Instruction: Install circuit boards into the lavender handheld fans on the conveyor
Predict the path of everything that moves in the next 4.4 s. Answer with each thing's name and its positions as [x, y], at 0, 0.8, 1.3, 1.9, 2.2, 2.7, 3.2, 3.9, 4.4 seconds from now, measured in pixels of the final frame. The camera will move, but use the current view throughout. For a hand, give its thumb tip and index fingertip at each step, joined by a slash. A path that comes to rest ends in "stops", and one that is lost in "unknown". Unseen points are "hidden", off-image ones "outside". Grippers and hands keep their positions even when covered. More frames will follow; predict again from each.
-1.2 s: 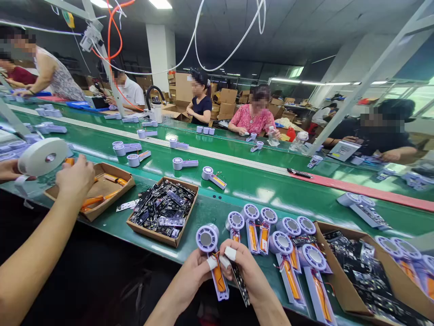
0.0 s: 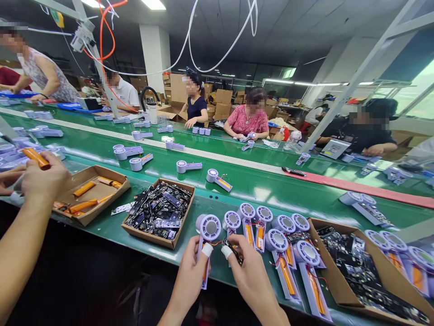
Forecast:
lavender handheld fan with orange battery: [207, 246] [214, 254] [211, 250] [213, 252] [212, 253] [215, 250] [211, 246] stops
black circuit board: [235, 254] [226, 276] [224, 270] [226, 269] [224, 271] [228, 268] [218, 275] [221, 270] [224, 271]
left hand: [210, 244]/[210, 239] [215, 258]/[219, 245] [211, 249]/[212, 243] [216, 249]/[219, 240] [214, 245]/[217, 235] [208, 244]/[215, 235] [210, 247]/[207, 235] [215, 251]/[211, 232] [209, 248]/[208, 232]
right hand: [228, 248]/[224, 246] [222, 255]/[222, 282] [217, 271]/[219, 251] [223, 276]/[222, 253] [225, 280]/[221, 256] [228, 275]/[226, 248] [218, 279]/[216, 244] [215, 289]/[218, 255] [221, 291]/[218, 256]

